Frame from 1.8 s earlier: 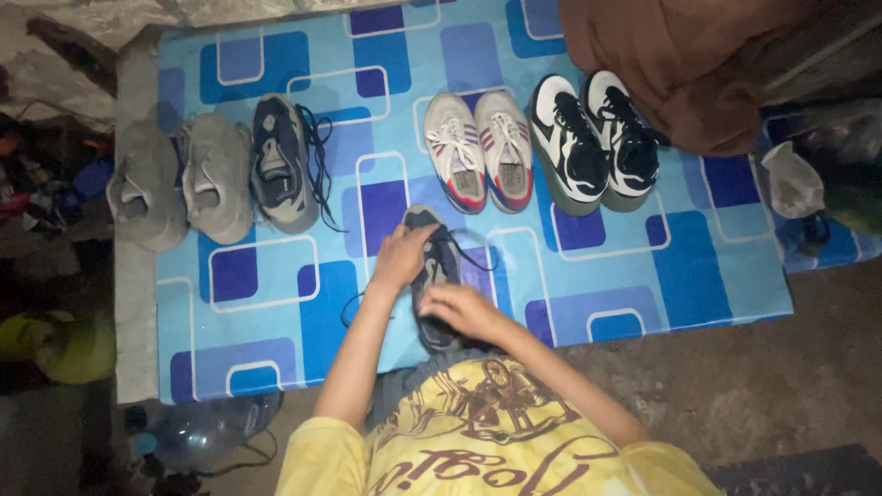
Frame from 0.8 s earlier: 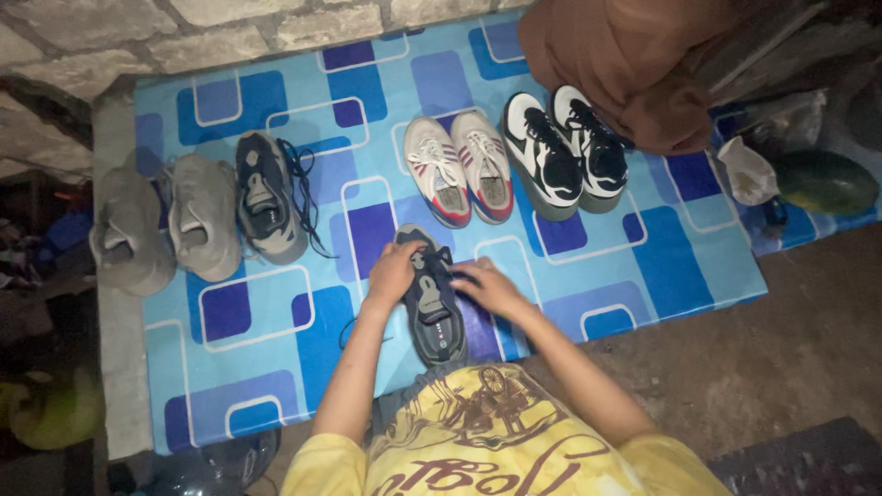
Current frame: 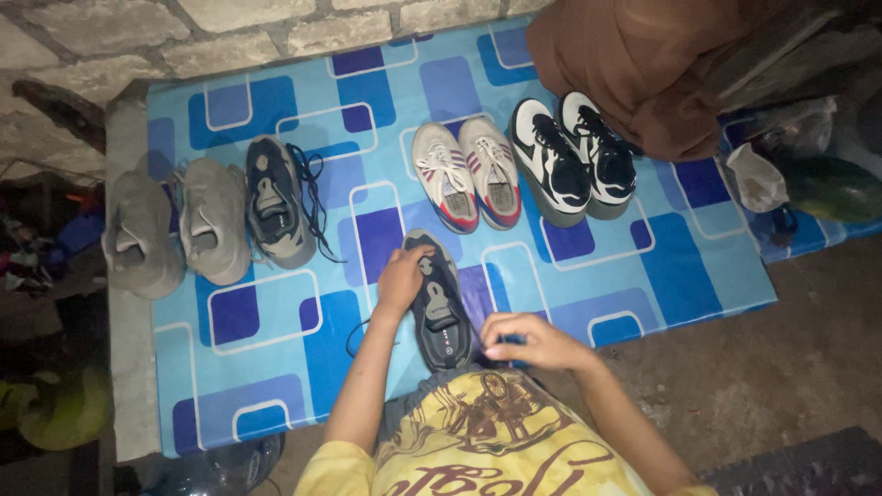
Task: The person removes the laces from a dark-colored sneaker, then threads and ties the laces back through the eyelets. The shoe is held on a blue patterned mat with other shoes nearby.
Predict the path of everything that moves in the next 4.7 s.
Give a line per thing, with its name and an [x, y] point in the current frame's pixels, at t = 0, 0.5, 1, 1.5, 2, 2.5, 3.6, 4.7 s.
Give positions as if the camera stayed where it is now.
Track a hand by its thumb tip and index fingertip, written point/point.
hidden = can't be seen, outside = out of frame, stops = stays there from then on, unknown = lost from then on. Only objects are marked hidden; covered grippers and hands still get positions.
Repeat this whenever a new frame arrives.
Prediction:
dark shoelace: [458, 296] [456, 263] [430, 278] [394, 213] [428, 248] [459, 273] [474, 293] [477, 273]
left hand: [414, 266]/[431, 250] [380, 338]/[370, 337] [310, 217]/[330, 191] [367, 185]/[359, 115] [363, 277]/[371, 275] [397, 310]/[402, 294] [436, 307]/[428, 307] [440, 245]/[429, 239]
right hand: [490, 358]/[495, 357] [515, 283]/[501, 252] [477, 171]/[453, 135] [414, 152]/[401, 145] [493, 229]/[496, 247] [511, 293]/[517, 273] [474, 304]/[479, 306] [525, 270]/[513, 273]

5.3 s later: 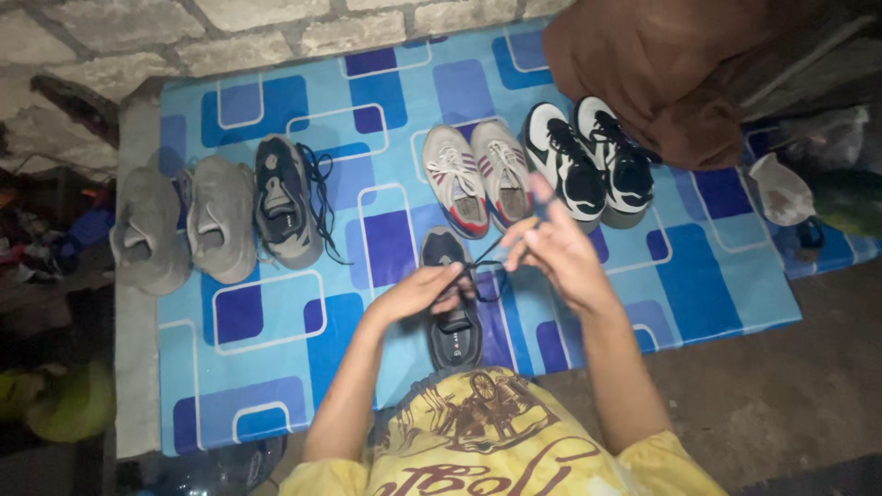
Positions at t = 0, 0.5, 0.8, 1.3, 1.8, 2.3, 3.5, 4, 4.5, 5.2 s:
dark shoelace: [475, 263] [470, 268] [476, 269] [477, 274] [445, 265] [451, 271] [459, 286] [427, 269] [461, 284] [435, 273]
left hand: [456, 271]/[465, 291] [427, 286]/[424, 273] [419, 255]/[417, 249] [476, 320]/[480, 316] [438, 300]/[425, 291] [443, 295]/[435, 286] [440, 310]/[432, 286] [437, 314]/[427, 288] [434, 310]/[432, 276] [424, 283]/[416, 272]
right hand: [530, 234]/[532, 182] [575, 231]/[561, 220] [562, 255]/[554, 245] [519, 242]/[512, 221] [444, 247]/[437, 242] [438, 261]/[434, 256] [436, 282]/[430, 272] [440, 290]/[440, 284] [493, 346]/[493, 344] [442, 293]/[442, 280]

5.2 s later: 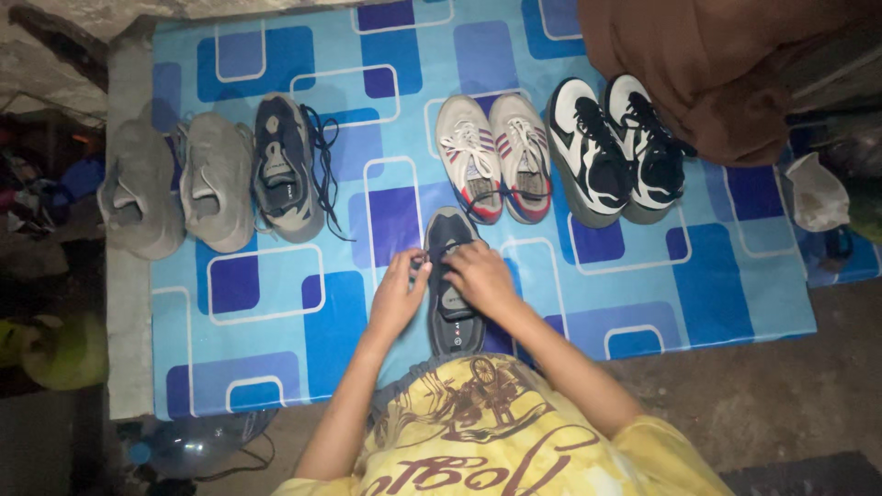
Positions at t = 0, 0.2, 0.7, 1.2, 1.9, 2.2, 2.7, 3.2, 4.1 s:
dark shoelace: [441, 258] [437, 261] [468, 295] [474, 293] [458, 281] [455, 286] [460, 290] [457, 257] [519, 268]
left hand: [429, 268]/[422, 255] [443, 280]/[429, 255] [431, 280]/[431, 258] [431, 279]/[423, 254] [428, 284]/[419, 256] [429, 281]/[425, 258] [436, 283]/[434, 263] [436, 281]/[433, 256] [469, 323]/[462, 311]
right hand: [447, 280]/[448, 266] [440, 274]/[442, 268] [527, 347]/[530, 345] [508, 291]/[504, 285] [470, 294]/[470, 285] [473, 322]/[475, 317] [481, 320]/[479, 327] [476, 250]/[478, 247] [616, 281]/[609, 280]

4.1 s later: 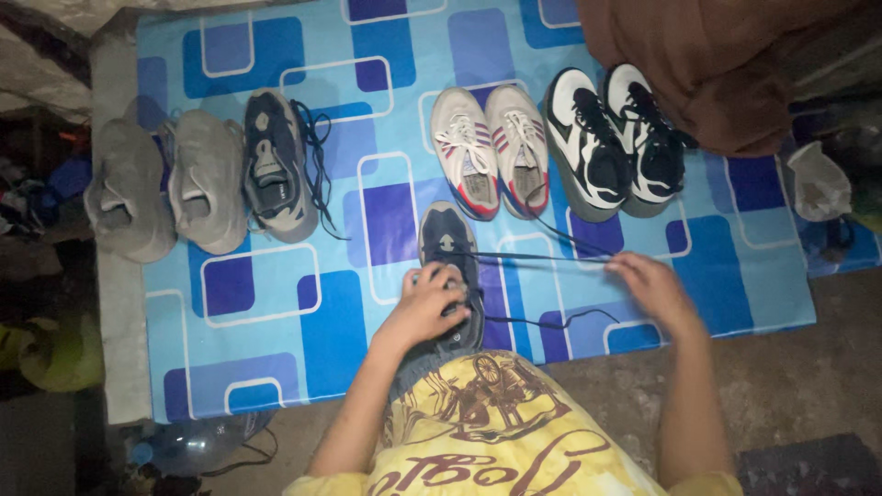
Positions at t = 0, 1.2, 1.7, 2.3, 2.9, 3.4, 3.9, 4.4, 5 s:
dark shoelace: [517, 256] [501, 253] [505, 227] [493, 243] [483, 244] [459, 277] [430, 298] [468, 331] [499, 322]
left hand: [467, 316]/[460, 303] [439, 277]/[439, 267] [443, 274]/[458, 252] [458, 273]/[456, 258] [460, 271]/[456, 262] [424, 336]/[420, 328] [414, 274]/[424, 275] [430, 252]/[443, 237] [466, 299]/[471, 289]
right hand: [617, 267]/[609, 266] [580, 309]/[580, 305] [569, 189]/[573, 180] [480, 259]/[476, 254] [466, 269]/[469, 251] [460, 278]/[497, 234] [455, 292]/[445, 285] [512, 311]/[499, 319] [530, 273]/[515, 280]

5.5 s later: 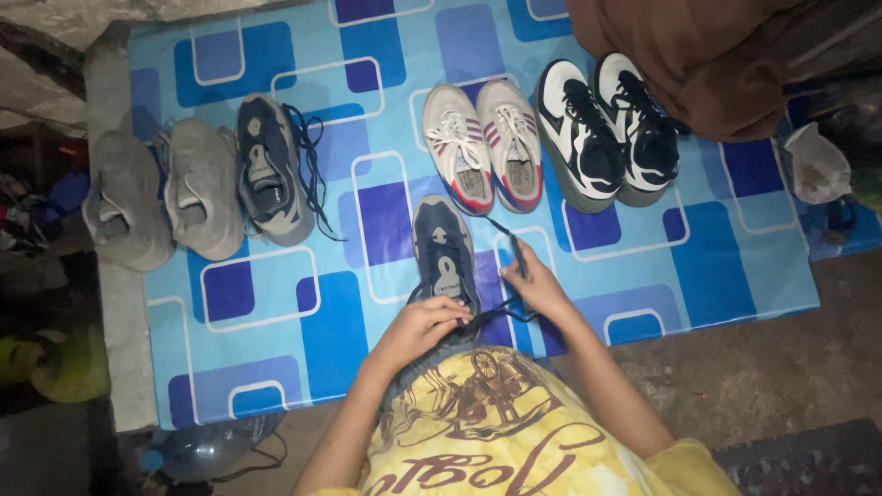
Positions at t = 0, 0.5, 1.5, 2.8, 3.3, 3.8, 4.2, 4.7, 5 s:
dark shoelace: [489, 311] [472, 283] [491, 276] [468, 248] [473, 242] [478, 278] [500, 269] [506, 263] [486, 242]
left hand: [458, 325]/[469, 317] [462, 326]/[475, 317] [435, 297]/[421, 290] [395, 292]/[395, 284] [460, 284]/[478, 261] [501, 342]/[521, 330] [467, 255]/[463, 244] [436, 226]/[432, 228] [429, 232]/[423, 233]
right hand: [502, 272]/[515, 239] [459, 255]/[458, 245] [478, 306]/[470, 304] [574, 196]/[548, 181] [454, 314]/[446, 302] [524, 292]/[512, 298] [578, 266]/[554, 276] [622, 245]/[611, 235] [554, 233]/[546, 222]

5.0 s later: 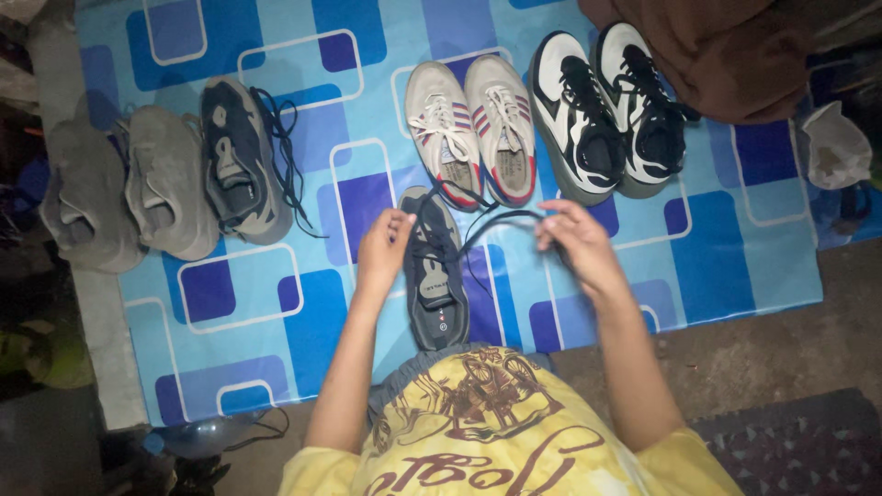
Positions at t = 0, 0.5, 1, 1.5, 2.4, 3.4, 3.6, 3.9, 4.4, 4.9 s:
dark shoelace: [475, 234] [478, 234] [472, 238] [467, 235] [473, 256] [471, 252] [469, 249] [465, 243] [454, 236] [453, 235]
left hand: [413, 220]/[407, 219] [437, 265]/[436, 253] [431, 249]/[413, 243] [446, 278]/[439, 268] [439, 282]/[439, 274] [442, 282]/[437, 272] [444, 279]/[441, 271] stops
right hand: [549, 224]/[542, 210] [569, 258]/[573, 243] [519, 260]/[518, 256] [502, 234]/[501, 226] [466, 273]/[463, 267] [463, 269]/[461, 261] [458, 265]/[456, 257] [460, 263]/[454, 257] [452, 260]/[454, 258] [453, 259]/[454, 259]

